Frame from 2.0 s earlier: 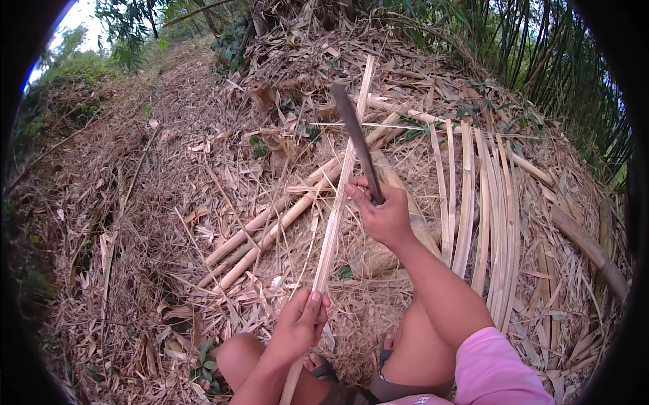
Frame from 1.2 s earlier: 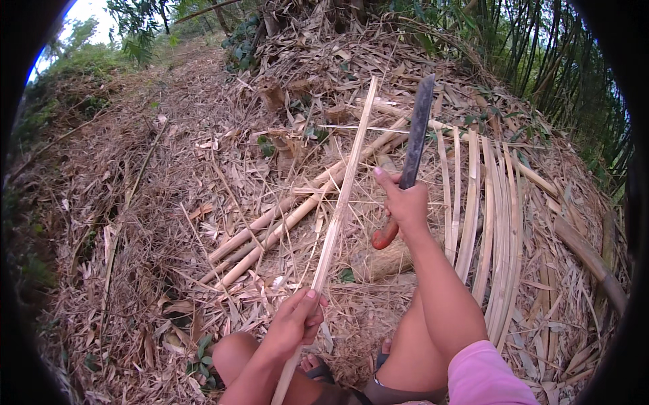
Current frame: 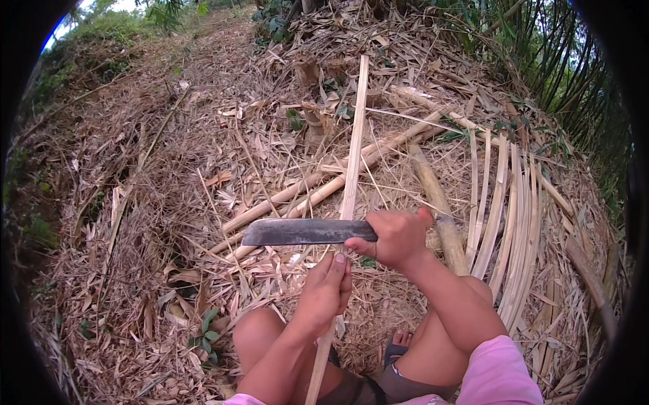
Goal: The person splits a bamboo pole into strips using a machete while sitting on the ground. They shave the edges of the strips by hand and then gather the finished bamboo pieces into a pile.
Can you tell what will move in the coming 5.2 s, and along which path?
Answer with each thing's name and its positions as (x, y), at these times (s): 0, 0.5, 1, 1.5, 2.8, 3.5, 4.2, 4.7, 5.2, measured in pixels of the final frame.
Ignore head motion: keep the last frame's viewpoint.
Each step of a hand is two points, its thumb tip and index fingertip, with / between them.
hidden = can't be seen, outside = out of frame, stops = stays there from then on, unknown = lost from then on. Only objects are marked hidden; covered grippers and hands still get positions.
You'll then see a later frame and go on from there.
machete with reddish handle: (337, 232) (353, 234) (367, 210) (428, 176) (463, 176) (343, 235) (332, 232) (389, 154) (424, 158)
long pale bamboo strip: (346, 218) (355, 217) (344, 240) (350, 292) (334, 305) (346, 254) (320, 272) (314, 313) (292, 341)
left hand: (342, 253)/(348, 269) (345, 257)/(349, 274) (337, 273)/(342, 291) (327, 333)/(330, 349) (310, 367)/(318, 377) (337, 276)/(347, 290) (309, 311)/(320, 326) (285, 364)/(294, 376) (269, 389)/(275, 402)
right hand: (343, 245)/(378, 235) (361, 242)/(393, 218) (380, 225)/(410, 227) (436, 186)/(458, 191) (475, 164)/(444, 182) (354, 251)/(386, 235) (343, 246)/(371, 234) (398, 168)/(416, 192) (435, 155)/(435, 187)

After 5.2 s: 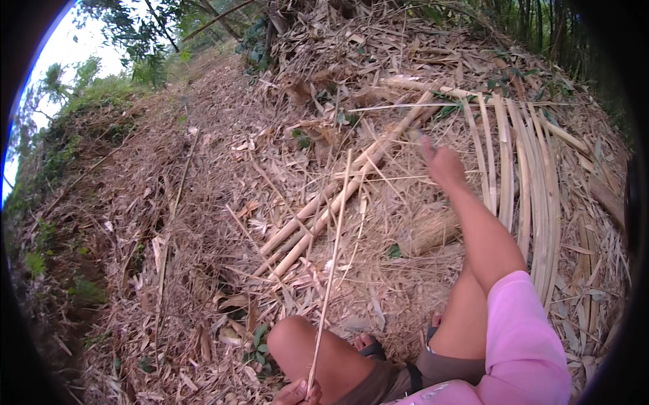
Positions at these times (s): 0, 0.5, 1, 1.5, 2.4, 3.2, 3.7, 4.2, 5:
machete with reddish handle: (414, 145) (375, 158) (349, 195) (330, 238) (359, 163) (337, 232) (334, 244) (344, 233) (374, 154)
long pale bamboo strip: (319, 334) (340, 248) (348, 228) (337, 221) (340, 243) (334, 245) (333, 247) (344, 256) (349, 303)
left hand: (303, 378)/(309, 390) (333, 268)/(345, 287) (338, 248)/(360, 264) (338, 260)/(351, 271) (334, 272)/(342, 289) (336, 269)/(345, 287) (333, 279)/(339, 298) (338, 288)/(344, 309) (338, 330)/(348, 347)
right hand: (421, 139)/(434, 168) (373, 166)/(378, 200) (365, 208)/(383, 221) (335, 255)/(368, 238) (369, 187)/(400, 199) (347, 245)/(379, 228) (339, 250)/(367, 224) (349, 240)/(377, 216) (362, 170)/(371, 190)

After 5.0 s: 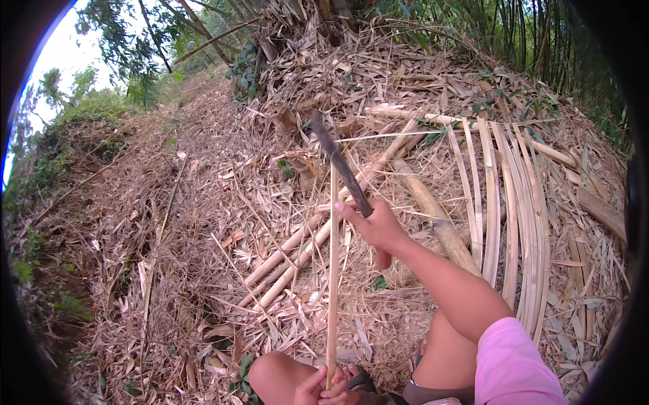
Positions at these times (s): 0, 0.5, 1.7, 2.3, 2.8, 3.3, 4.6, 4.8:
machete with reddish handle: (354, 189) (358, 207) (348, 202) (377, 203) (329, 264) (330, 236) (328, 252) (330, 251)
long pale bamboo strip: (332, 339) (344, 346) (322, 365) (350, 349) (340, 347) (337, 365) (89, 232) (51, 188)
left hand: (323, 364)/(334, 380) (313, 297)/(349, 304) (316, 298)/(328, 303) (344, 313)/(362, 328) (337, 304)/(347, 315) (340, 322)/(348, 334) (57, 155)/(70, 152) unknown
right hand: (342, 207)/(352, 225) (334, 229)/(345, 240) (345, 204)/(368, 230) (352, 214)/(364, 222) (335, 270)/(371, 252) (339, 246)/(371, 240) (313, 266)/(331, 277) (314, 266)/(329, 277)

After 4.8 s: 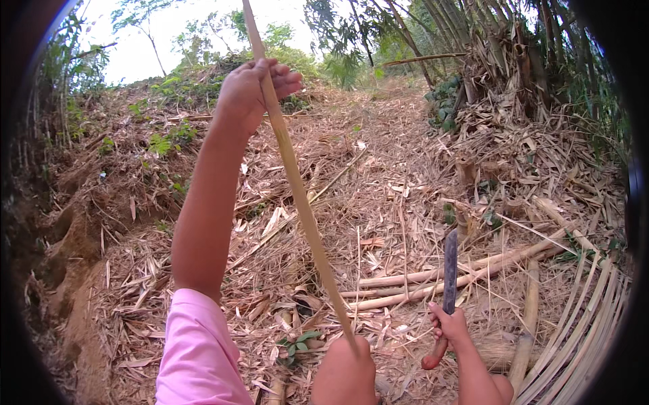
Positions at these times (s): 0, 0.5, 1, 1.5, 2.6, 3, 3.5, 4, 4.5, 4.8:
machete with reddish handle: (449, 301) (469, 295) (506, 298) (517, 295) (425, 328) (414, 344) (406, 344) (419, 336) (438, 321) (440, 328)
long pale bamboo strip: (280, 132) (311, 134) (352, 322) (385, 368) (443, 316) (439, 321) (433, 321) (426, 316) (424, 329) (422, 337)
left hand: (263, 61)/(276, 64) (260, 90)/(275, 87) (332, 324)/(347, 328) (366, 382)/(364, 369) (417, 349)/(417, 364) (416, 351)/(412, 364) (407, 351)/(403, 364) (395, 352)/(392, 365) (399, 358)/(393, 371) (392, 367)/(387, 379)
right hand: (432, 304)/(435, 318) (449, 301)/(448, 293) (496, 283)/(495, 284) (512, 281)/(506, 283) (422, 339)/(455, 344) (416, 351)/(452, 355) (405, 351)/(442, 355) (413, 346)/(444, 350) (432, 335)/(459, 338) (435, 340)/(462, 346)

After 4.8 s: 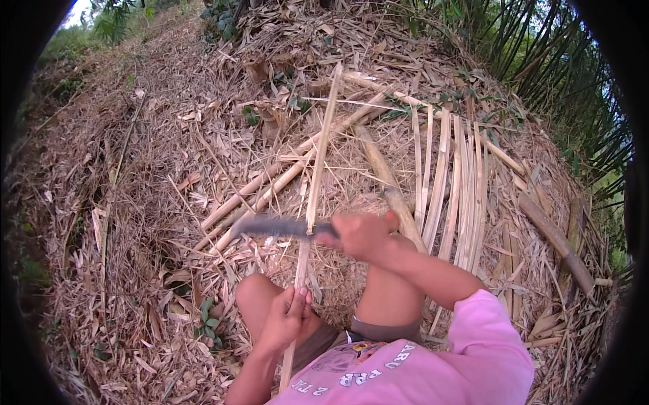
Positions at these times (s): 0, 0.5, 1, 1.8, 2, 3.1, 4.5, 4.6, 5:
machete with reddish handle: (312, 229) (325, 203) (330, 191) (339, 190) (348, 152) (353, 244) (370, 195) (379, 189) (438, 178)
long pale bamboo strip: (304, 248) (307, 255) (311, 257) (318, 292) (299, 292) (267, 76) (214, 279) (246, 285) (270, 248)
left hand: (303, 290)/(310, 303) (305, 304)/(311, 317) (307, 311)/(313, 325) (307, 349)/(312, 360) (295, 359)/(304, 366) (268, 91)/(284, 110) (217, 287)/(210, 277) (221, 301)/(208, 301) (252, 319)/(231, 314)
right hand: (317, 242)/(345, 231) (332, 225)/(355, 210) (337, 203)/(360, 204) (351, 190)/(370, 187) (364, 157)/(378, 171) (354, 259)/(352, 269) (348, 239)/(373, 242) (363, 236)/(389, 235) (408, 213)/(436, 217)

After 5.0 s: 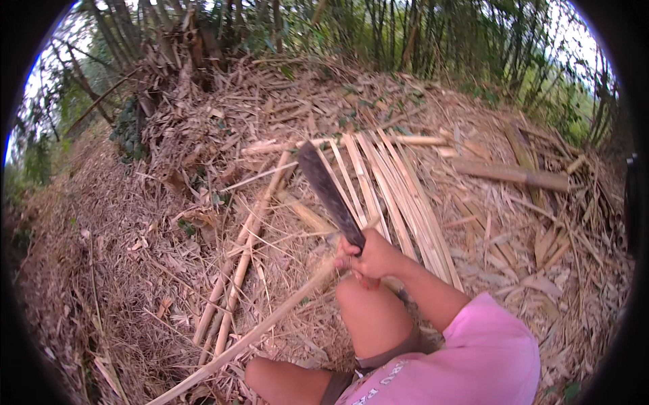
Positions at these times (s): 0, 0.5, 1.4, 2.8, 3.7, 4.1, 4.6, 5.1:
machete with reddish handle: (345, 220) (367, 212) (286, 345) (295, 331) (306, 265) (286, 325) (292, 312) (367, 239)
long pale bamboo strip: (238, 348) (277, 338) (287, 325) (272, 320) (277, 328) (281, 319) (283, 322) (267, 336)
left hand: outside (259, 360)/(242, 355) (295, 348)/(300, 343) (287, 356)/(302, 357) (288, 359)/(299, 357) (296, 360)/(304, 359) (302, 374)/(308, 378) (283, 376)/(286, 374)
right hand: (335, 264)/(360, 253) (372, 248)/(392, 238) (293, 356)/(312, 335) (302, 342)/(320, 307) (305, 272)/(322, 275) (292, 330)/(308, 298) (296, 307)/(311, 282) (370, 246)/(388, 260)

